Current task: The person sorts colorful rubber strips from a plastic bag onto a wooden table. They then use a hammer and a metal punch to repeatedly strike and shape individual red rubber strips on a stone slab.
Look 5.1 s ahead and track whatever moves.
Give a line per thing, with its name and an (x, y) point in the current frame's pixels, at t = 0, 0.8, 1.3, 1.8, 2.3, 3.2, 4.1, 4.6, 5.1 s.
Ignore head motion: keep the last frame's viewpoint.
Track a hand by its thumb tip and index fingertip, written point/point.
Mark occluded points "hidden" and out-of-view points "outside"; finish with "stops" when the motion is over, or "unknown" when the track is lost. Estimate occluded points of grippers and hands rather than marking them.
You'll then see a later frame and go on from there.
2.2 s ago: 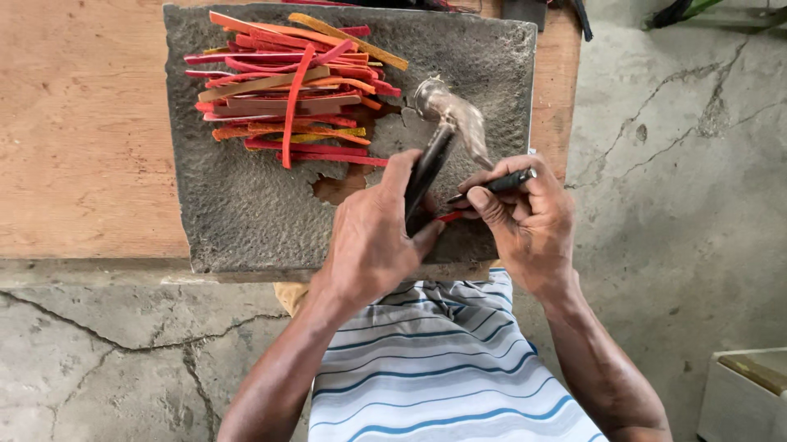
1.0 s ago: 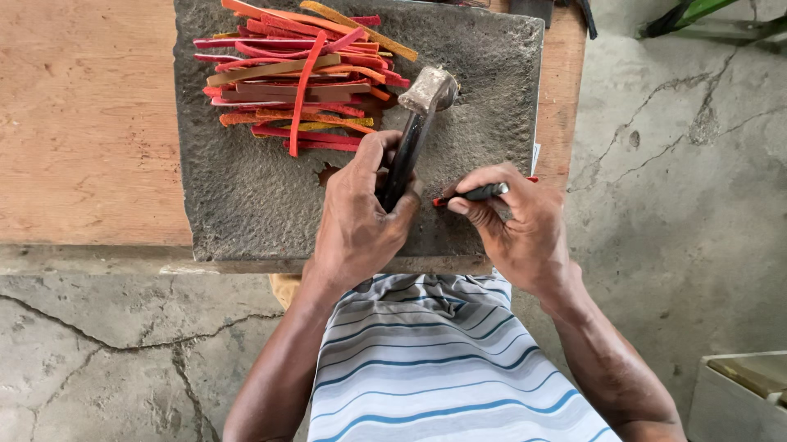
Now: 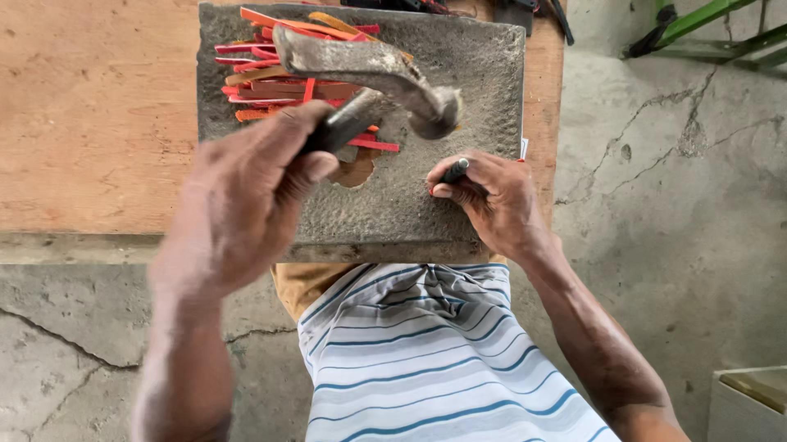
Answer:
metal hammer with dark handle: (341, 123) outside (361, 72) (352, 116) (375, 113) (328, 118) stops
black metal punch: (454, 172) (450, 176) (446, 173) (446, 172) (444, 174) (471, 160) (498, 178) (512, 174) (518, 183)
red rubber strip: (457, 186) (514, 164) (510, 163) (514, 160) (512, 167) (444, 192) (489, 211) (500, 164) (489, 181)
left hand: (337, 157)/(339, 119) (289, 84)/(304, 97) (350, 101)/(357, 56) (357, 128)/(365, 93) (369, 146)/(372, 103) (421, 228)/(410, 153) (437, 176)/(433, 134) (457, 204)/(451, 174) (455, 196)/(460, 177)
right hand: (436, 189)/(431, 179) (438, 190)/(434, 186) (431, 190)/(430, 184) (427, 189)/(425, 181) (428, 187)/(425, 177) (444, 175)/(452, 166) (467, 205)/(475, 189) (485, 185)/(495, 172) (501, 191)/(501, 177)

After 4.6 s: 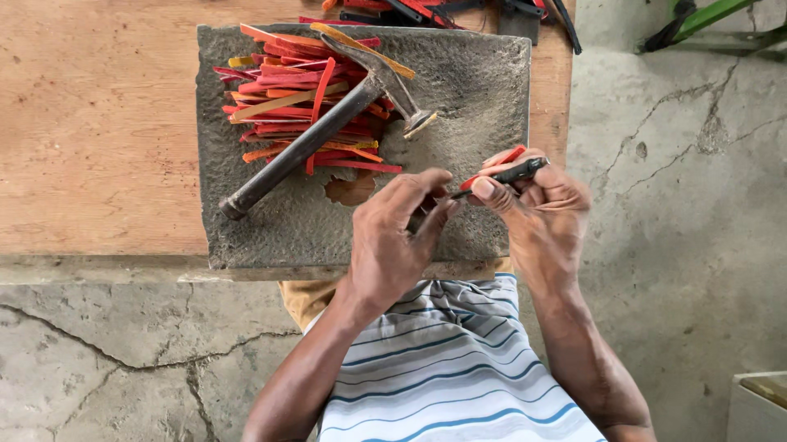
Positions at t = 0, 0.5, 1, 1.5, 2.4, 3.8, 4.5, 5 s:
black metal punch: (507, 176) (514, 184) (555, 178) (532, 186) (495, 188) (471, 189) (460, 186) (461, 177)
red rubber strip: (494, 166) (484, 183) (498, 181) (484, 199) (448, 200) (436, 196) stops
left hand: (453, 207)/(446, 177) (451, 199)/(455, 180) (475, 230)/(450, 143) (452, 217)/(458, 195) (435, 207)/(439, 193) (428, 231)/(428, 204) (304, 158)/(272, 134) (310, 155)/(285, 151)
right hand: (480, 187)/(490, 174) (496, 192)/(497, 179) (544, 187)/(537, 179) (518, 192)/(517, 182) (470, 200)/(474, 187) (448, 197)/(450, 186) (443, 199)/(438, 185) (440, 193)/(435, 183)

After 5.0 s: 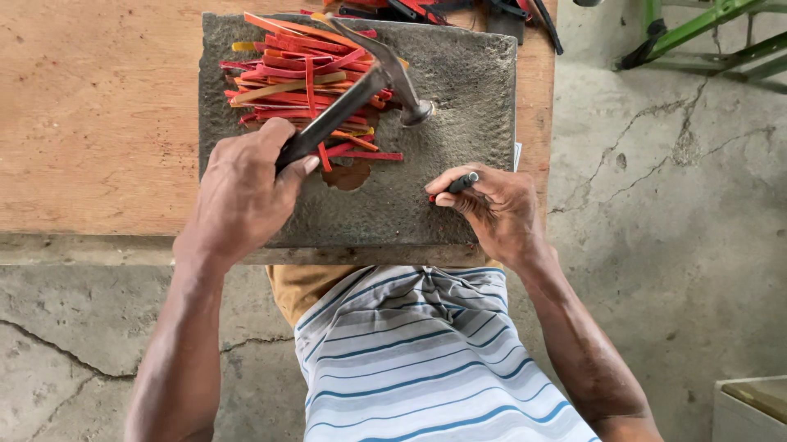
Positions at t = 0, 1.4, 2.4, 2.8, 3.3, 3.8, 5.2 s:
metal hammer with dark handle: (325, 124) (366, 124) (315, 129) (315, 129) (315, 129) (315, 129) (351, 139)
red rubber strip: (432, 199) (520, 186) (428, 196) hidden hidden hidden (528, 188)
left hand: (315, 157)/(291, 153) (335, 147)/(384, 93) (385, 221)/(395, 159) (419, 206)/(419, 189) (421, 210)/(420, 196) (415, 205)/(416, 183) (327, 173)/(348, 116)

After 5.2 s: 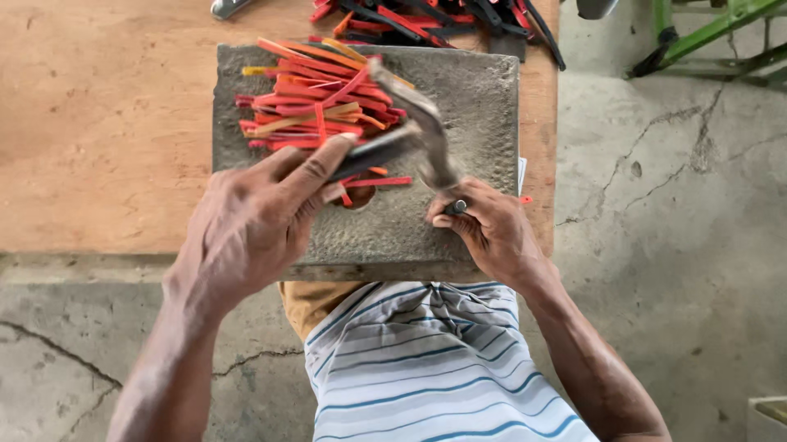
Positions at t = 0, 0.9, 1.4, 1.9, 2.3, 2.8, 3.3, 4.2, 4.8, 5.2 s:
metal hammer with dark handle: (350, 160) (309, 163) stops
black metal punch: (454, 207) (460, 205) (491, 201) (524, 218) (500, 214) (463, 248) (519, 200) (472, 200) (467, 203) (467, 204)
red rubber strip: (524, 200) (475, 216) (452, 224) (463, 227) (401, 58) stops
crimson rubber strip: (373, 182) (373, 182) (373, 182) (373, 182) (373, 182) (380, 194) (453, 213) (433, 217) (430, 218) (425, 218)
left hand: (329, 191)/(347, 138) (425, 223)/(425, 211) (440, 235)/(437, 217) (439, 254)/(447, 230) (388, 148)/(388, 131) (358, 202)/(371, 185) (423, 218)/(435, 200) (416, 230)/(414, 212) stops
right hand: (431, 218)/(431, 214) (432, 219)/(446, 207) (464, 216)/(470, 201) (497, 226)/(505, 208) (470, 225)/(473, 216) (445, 259)/(445, 249) (495, 211)/(499, 194) (452, 208)/(457, 195) (445, 214)/(448, 199) (446, 213)/(449, 199)

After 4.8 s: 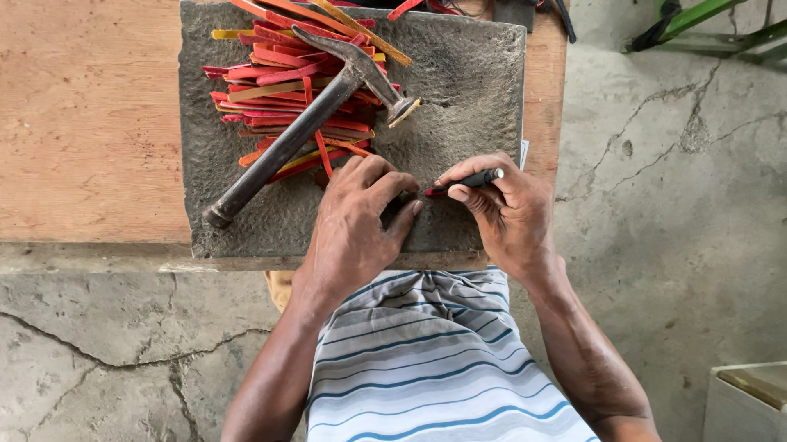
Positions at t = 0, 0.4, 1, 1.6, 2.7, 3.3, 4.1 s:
metal hammer with dark handle: (303, 125) (303, 125) (303, 125) (308, 115) (291, 88) (315, 32) (357, 105)
black metal punch: (473, 180) (473, 181) (459, 183) (476, 166) (452, 171) (458, 166) (460, 169)
crimson rubber strip: (435, 193) (431, 192) (429, 189) (437, 181) (429, 183) (523, 165) hidden
left hand: (416, 207)/(414, 188) (416, 208)/(414, 186) (409, 203)/(409, 178) (296, 159)/(273, 132) (308, 121)/(296, 122) (292, 89)/(300, 15) (348, 137)/(350, 89)
right hand: (449, 191)/(453, 175) (451, 191)/(454, 175) (435, 186)/(444, 175) (451, 170)/(462, 165) (434, 180)/(431, 169) (441, 180)/(439, 178) (436, 181)/(435, 174)

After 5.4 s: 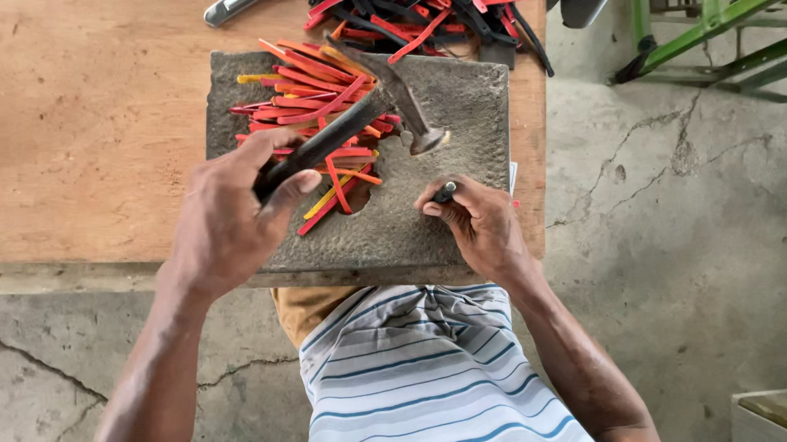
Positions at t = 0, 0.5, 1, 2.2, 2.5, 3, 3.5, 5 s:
metal hammer with dark handle: (326, 140) (253, 57) (344, 122) (315, 139) (315, 139) (315, 139) (315, 139) (324, 70)
black metal punch: (444, 193) (448, 189) (453, 189) (539, 153) (547, 172) (485, 195) (505, 185) (483, 184)
crimson rubber strip: (514, 203) (523, 203) (525, 205) (427, 244) (451, 198) (451, 203) (454, 204) (422, 214)
left hand: (311, 183)/(293, 150) (246, 125)/(240, 66) (329, 153)/(330, 105) (446, 218)/(445, 203) (452, 211)/(449, 197) (431, 205)/(440, 199) (448, 203)/(443, 196) (337, 93)/(303, 94)
right hand: (429, 209)/(426, 201) (438, 208)/(432, 201) (435, 205)/(433, 202) (518, 159)/(512, 153) (517, 176)/(519, 171) (465, 204)/(468, 190) (481, 195)/(483, 181) (464, 191)/(462, 181)

